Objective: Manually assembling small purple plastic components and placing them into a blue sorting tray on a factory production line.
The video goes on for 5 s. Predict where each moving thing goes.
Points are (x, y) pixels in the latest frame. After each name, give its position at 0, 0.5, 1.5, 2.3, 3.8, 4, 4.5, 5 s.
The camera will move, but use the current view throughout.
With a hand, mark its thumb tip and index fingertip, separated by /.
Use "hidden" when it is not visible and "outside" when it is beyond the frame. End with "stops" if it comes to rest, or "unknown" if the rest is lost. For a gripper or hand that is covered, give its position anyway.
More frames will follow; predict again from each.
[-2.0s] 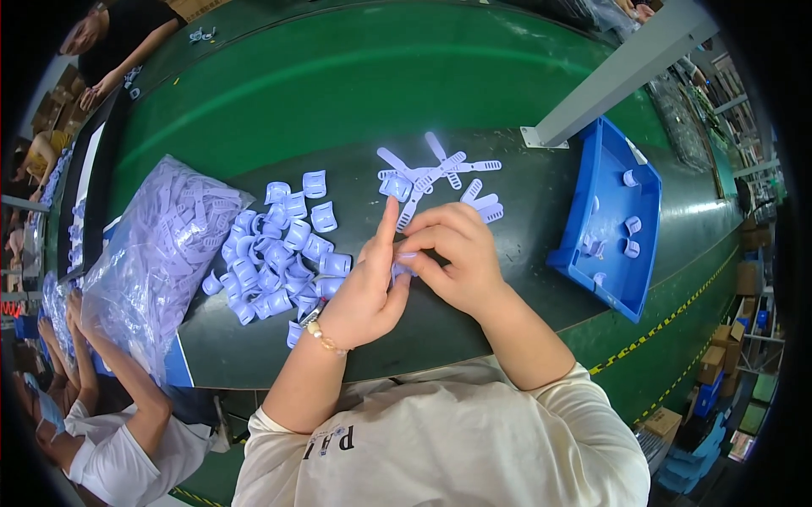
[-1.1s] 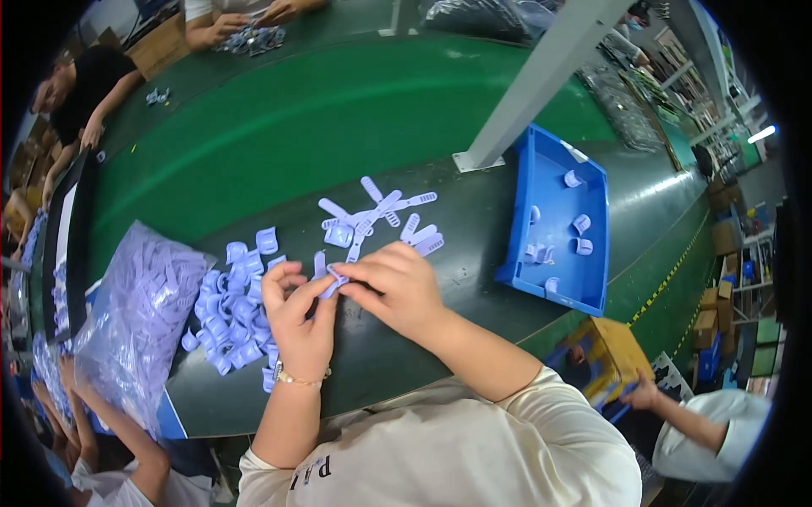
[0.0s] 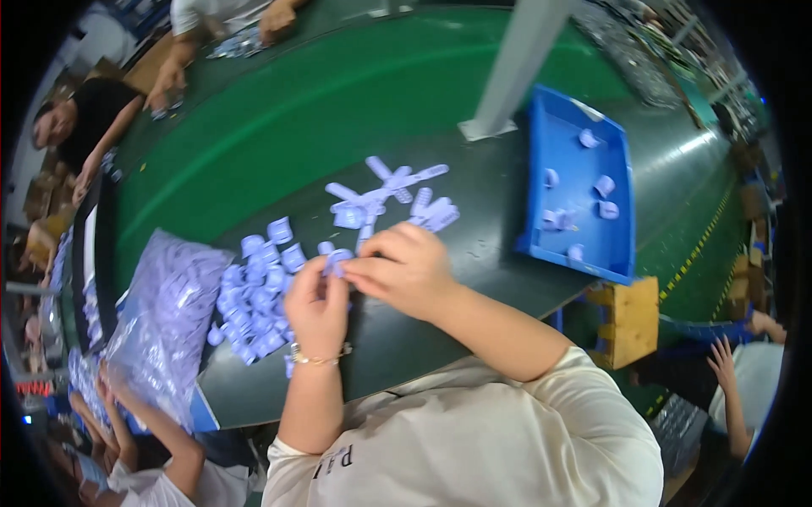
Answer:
curved purple plastic clip: (339, 261) (343, 258) (343, 256) (342, 260) (349, 274) (353, 285) stops
slotted purple plastic strap: (331, 259) (334, 261) (335, 261) (331, 258) (343, 267) (347, 273) (344, 275) (356, 267)
left hand: (334, 271)/(333, 259) (342, 270)/(339, 262) (344, 271)/(338, 261) (339, 271)/(335, 259) (346, 277)/(345, 272) (351, 282)/(348, 278) (342, 286)/(342, 283) (345, 288)/(343, 288)
right hand: (357, 275)/(351, 266) (363, 272)/(355, 263) (366, 266)/(356, 258) (361, 270)/(359, 259) (355, 276)/(352, 262) (357, 276)/(349, 276) (354, 278)/(354, 280) (364, 248)/(364, 243)

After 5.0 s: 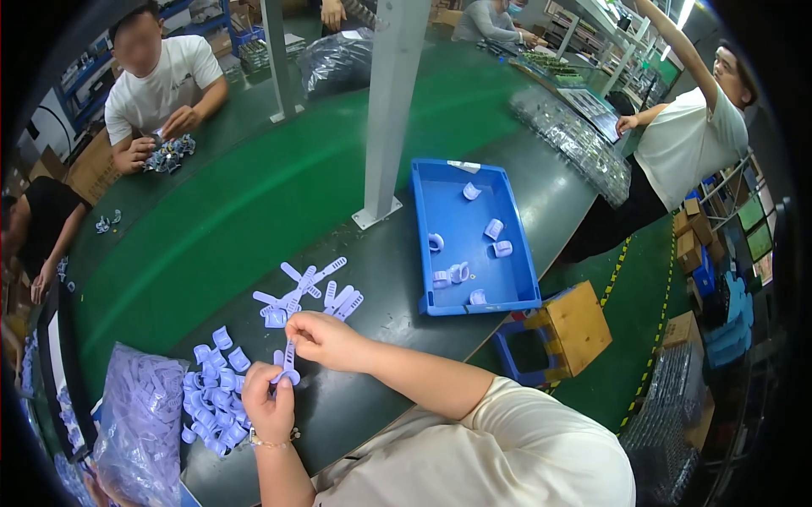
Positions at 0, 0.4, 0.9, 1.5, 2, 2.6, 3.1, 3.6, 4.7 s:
curved purple plastic clip: (287, 376) (283, 371) (279, 356) stops
left hand: (284, 377)/(283, 378) (282, 372)/(280, 373) (281, 366)/(276, 344) (279, 364)/(279, 361) (277, 362)/(282, 364) (278, 364)/(282, 355) (281, 363)/(276, 360) (284, 363)/(280, 359) (287, 366)/(283, 361)
right hand: (292, 342)/(292, 337) (286, 344)/(286, 357) (291, 358)/(287, 352) (298, 369)/(296, 364) (297, 368)/(294, 364) (304, 363)/(293, 363) (299, 357)/(294, 353) (291, 353)/(293, 348) (291, 355)/(283, 342)

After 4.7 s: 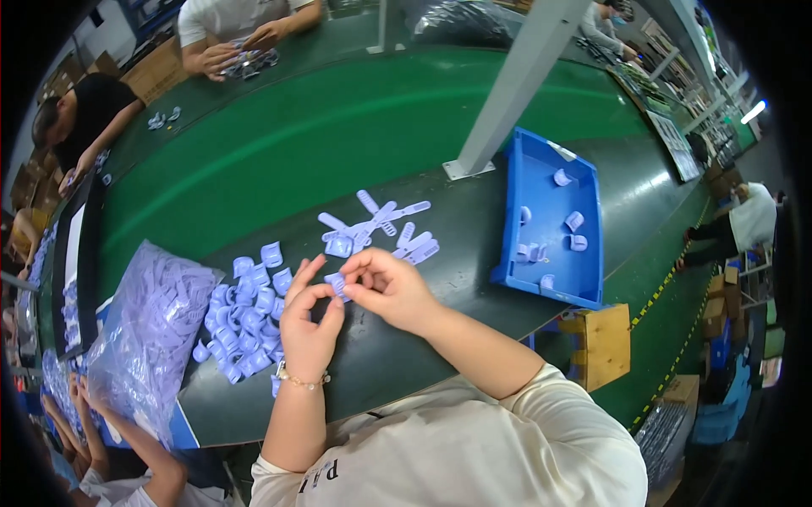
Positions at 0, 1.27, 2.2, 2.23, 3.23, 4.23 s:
right hand: (348, 290)/(344, 274) (355, 289)/(351, 286) (356, 281)/(365, 261) (355, 283)/(364, 262) (351, 290)/(353, 269) (357, 288)/(352, 270)

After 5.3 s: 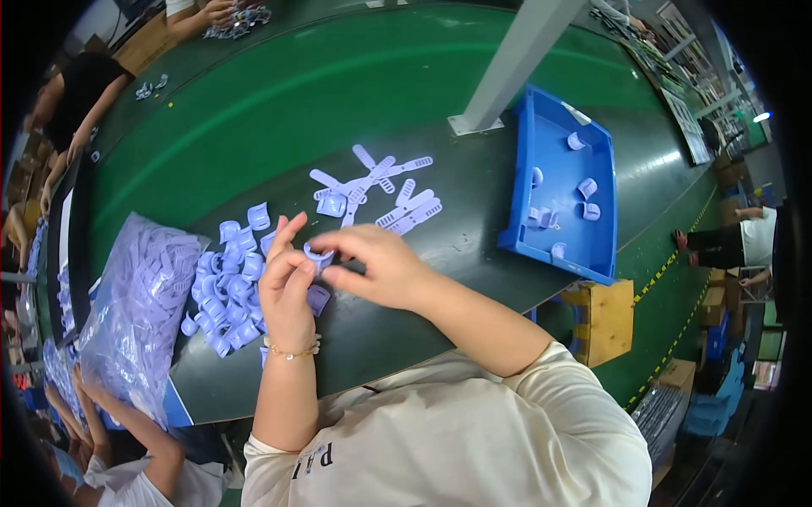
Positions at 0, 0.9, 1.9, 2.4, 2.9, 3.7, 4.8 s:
curved purple plastic clip: (318, 256) (510, 164) hidden hidden hidden hidden hidden
slotted purple plastic strap: (321, 264) (513, 169) hidden hidden hidden hidden hidden
curved purple plastic clip: (331, 204) (331, 204) (331, 204) (332, 202) (340, 206) (318, 239) (312, 241)
slotted purple plastic strap: (372, 177) (372, 177) (372, 177) (372, 177) (375, 187) (377, 185) (332, 256)
left hand: (311, 265)/(314, 273) (394, 272)/(386, 224) (553, 446)/(567, 434) (309, 234)/(324, 193) (343, 234)/(338, 196) (323, 255)/(304, 225) (300, 244)/(306, 230)
right hand: (330, 278)/(322, 246) (503, 161)/(495, 135) (376, 104)/(368, 77) (413, 203)/(396, 189) (391, 191)/(385, 179) (382, 183)/(370, 191) (340, 255)/(325, 277)

